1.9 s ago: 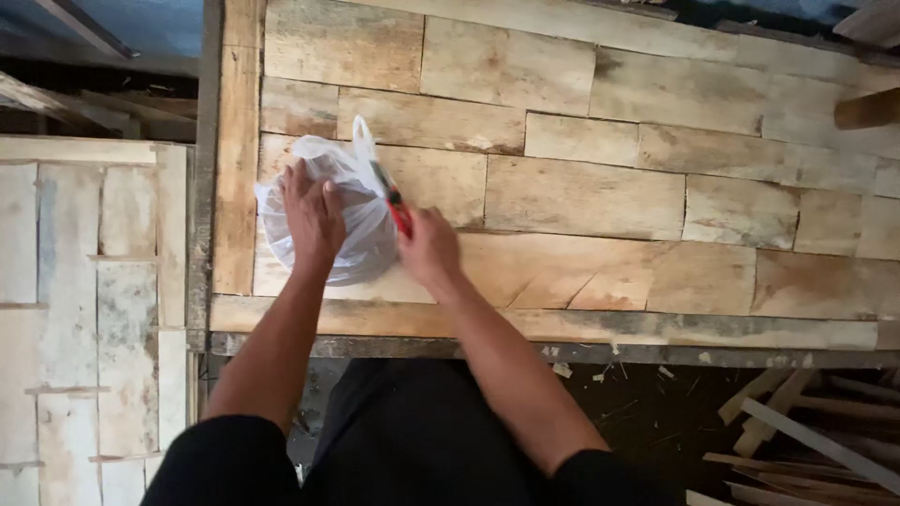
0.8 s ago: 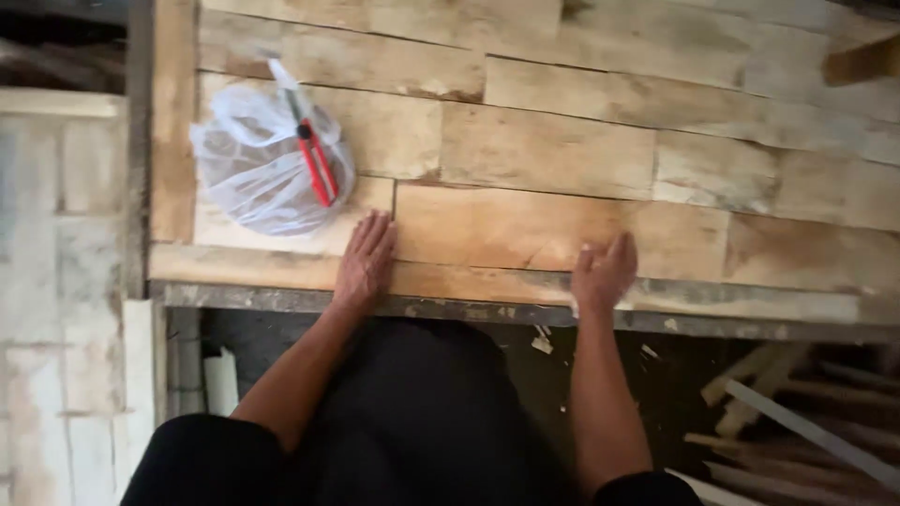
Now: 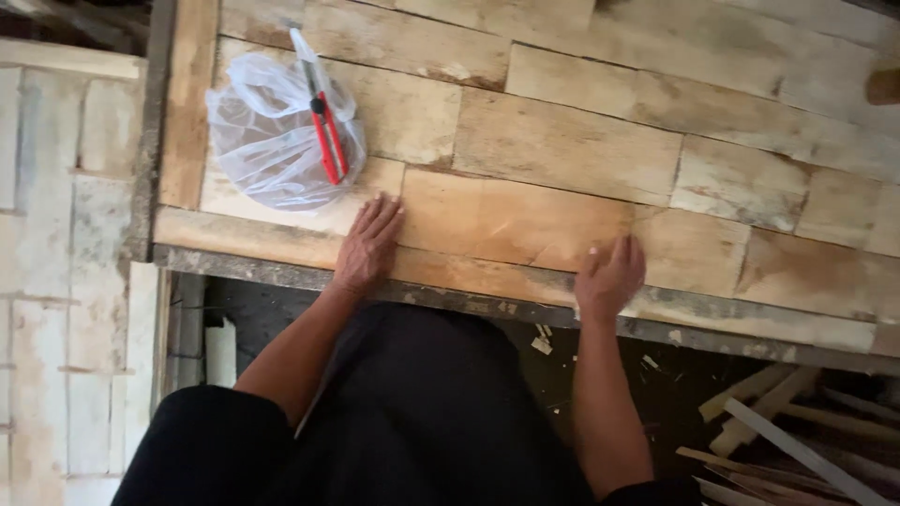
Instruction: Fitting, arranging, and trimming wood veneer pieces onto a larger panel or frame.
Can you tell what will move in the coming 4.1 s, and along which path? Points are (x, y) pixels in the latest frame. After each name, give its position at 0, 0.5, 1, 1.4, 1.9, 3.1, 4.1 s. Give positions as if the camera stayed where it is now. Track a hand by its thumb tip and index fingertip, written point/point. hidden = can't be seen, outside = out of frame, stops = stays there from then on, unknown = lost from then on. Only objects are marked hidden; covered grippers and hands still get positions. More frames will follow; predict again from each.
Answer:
left hand: (390, 240)/(399, 209) (471, 215)/(454, 163) (474, 213)/(468, 168) (476, 215)/(468, 167) (475, 216)/(468, 170) (480, 219)/(449, 167) (443, 205)/(446, 169)
right hand: (594, 250)/(626, 234) (558, 215)/(595, 180) (493, 197)/(498, 153) (569, 162)/(613, 140) (538, 167)/(572, 126) (471, 216)/(471, 162) (485, 266)/(475, 230)

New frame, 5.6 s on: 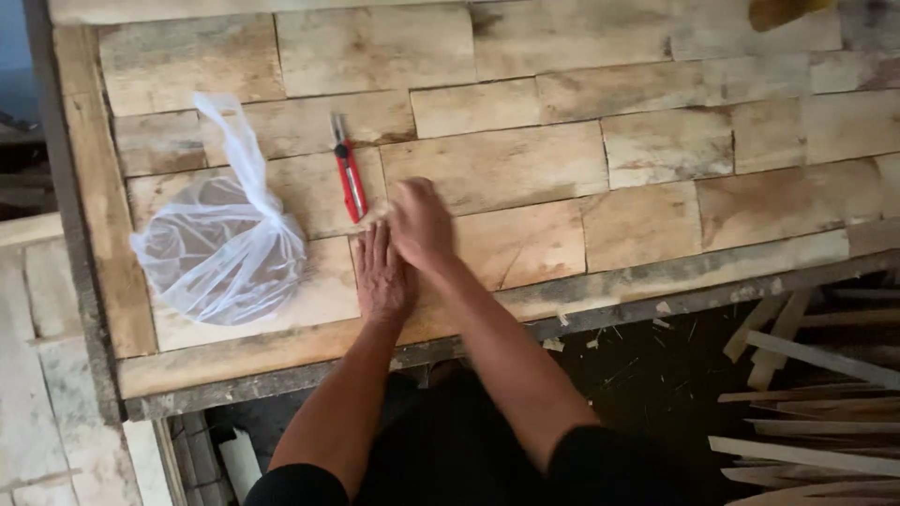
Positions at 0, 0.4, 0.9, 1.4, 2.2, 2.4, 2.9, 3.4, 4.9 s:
left hand: (409, 259)/(393, 226) (406, 261)/(395, 228) (402, 263)/(393, 231) (388, 259)/(388, 230) (365, 301)/(381, 270) (359, 300)/(378, 270) (354, 299)/(377, 267) (373, 314)/(376, 268) (382, 301)/(377, 259)
right hand: (394, 204)/(403, 181) (491, 259)/(509, 220) (508, 232)/(548, 197) (435, 316)/(424, 263) (398, 389)/(388, 350) (374, 391)/(388, 363) (370, 427)/(345, 383) (511, 282)/(549, 255) (499, 234)/(527, 196)

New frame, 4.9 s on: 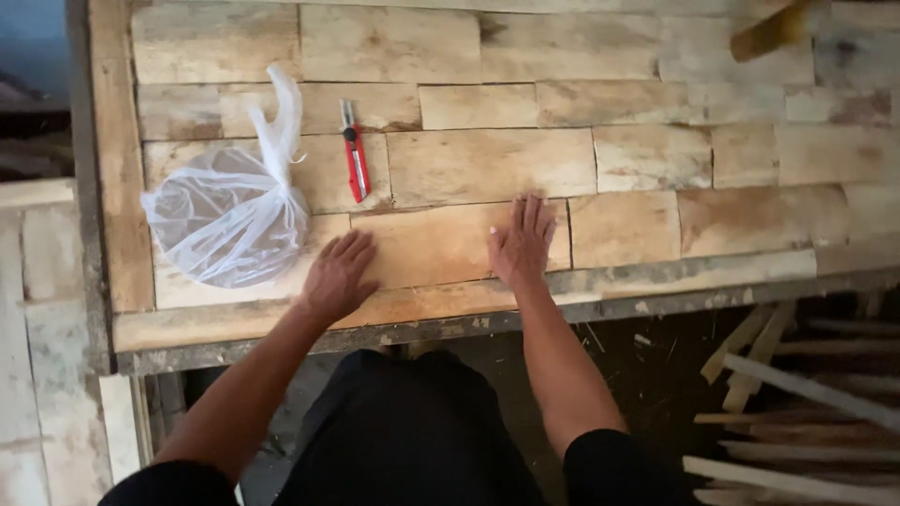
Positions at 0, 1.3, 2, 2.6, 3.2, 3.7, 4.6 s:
left hand: (377, 284)/(375, 243) (450, 252)/(442, 210) (448, 252)/(438, 212) (450, 251)/(440, 210) (451, 251)/(444, 211) (468, 250)/(464, 211) (584, 266)/(587, 221)
right hand: (493, 229)/(522, 194) (511, 270)/(555, 251) (444, 351)/(468, 308) (564, 316)/(566, 308) (570, 328)/(573, 322) (628, 309)/(630, 298) (665, 259)/(695, 238)

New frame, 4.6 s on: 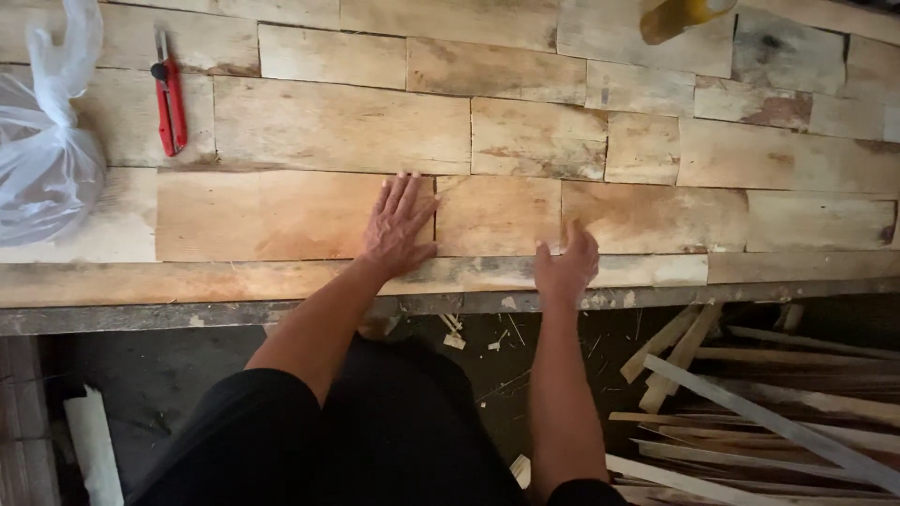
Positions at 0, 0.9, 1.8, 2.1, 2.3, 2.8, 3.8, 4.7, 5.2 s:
short tan veneer piece: (499, 215) (493, 215) (493, 213) (493, 213) (467, 214) stops
left hand: (437, 249)/(439, 198) (436, 246)/(433, 195) (435, 243)/(431, 194) (433, 244)/(431, 196) (431, 241)/(426, 193) (376, 220)/(345, 178) (288, 191)/(238, 150) (302, 146)/(269, 93) (301, 148)/(270, 92)
right hand: (540, 246)/(573, 225) (546, 201)/(556, 180) (561, 202)/(557, 182) (561, 202)/(572, 171) (482, 243)/(498, 202) (428, 191)/(449, 146) (411, 196)/(446, 145) (317, 173)/(325, 122) (387, 126)/(425, 88)

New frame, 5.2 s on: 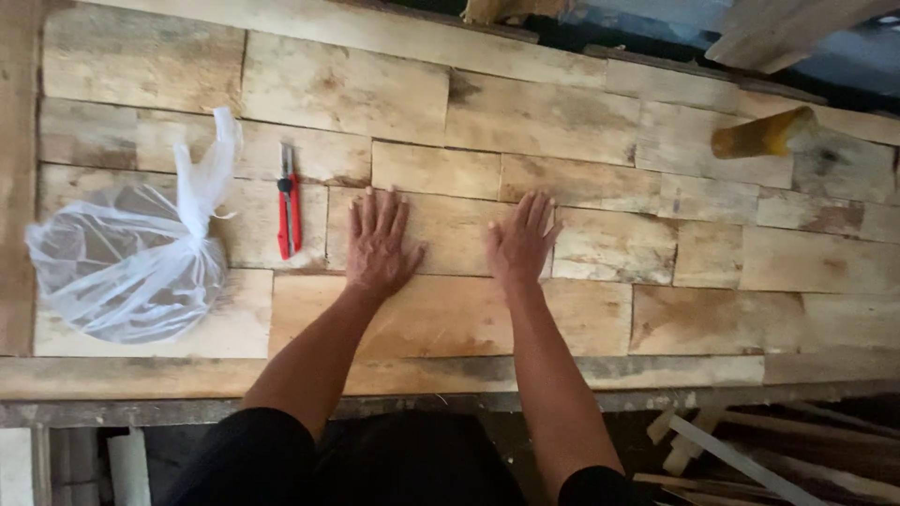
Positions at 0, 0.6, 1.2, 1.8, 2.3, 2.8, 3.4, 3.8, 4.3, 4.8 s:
left hand: (424, 245)/(403, 195) (422, 243)/(400, 195) (423, 225)/(403, 175) (451, 156)/(455, 119) (450, 163)/(455, 126) (449, 170)/(455, 133) stops
right hand: (494, 222)/(534, 192) (400, 202)/(415, 157) (468, 149)/(502, 115) (473, 152)/(503, 117) (579, 137)/(645, 108) (599, 130)/(643, 105) (594, 133)/(644, 105) (596, 134)/(647, 106) (502, 126)/(523, 84) (447, 124)/(443, 83)

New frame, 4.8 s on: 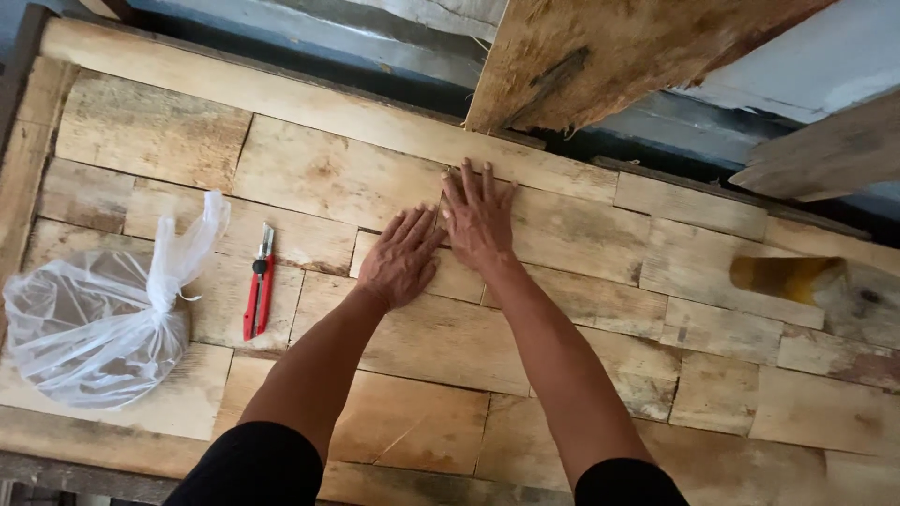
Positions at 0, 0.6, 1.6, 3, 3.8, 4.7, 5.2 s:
tall amber cup: (789, 280) (789, 280) (791, 273) (379, 144) (344, 114) (352, 115) (352, 115)
left hand: (435, 261)/(443, 221) (437, 259)/(445, 222) (437, 260)/(445, 225) (419, 263)/(422, 223) (419, 263)/(420, 230) (428, 258)/(436, 220) (426, 258)/(435, 220)
right hand: (445, 212)/(445, 174) (502, 210)/(529, 177) (762, 267)/(859, 316) (365, 166)/(416, 98) (326, 142)/(379, 66) (572, 216)/(610, 190) (581, 208)/(619, 186)

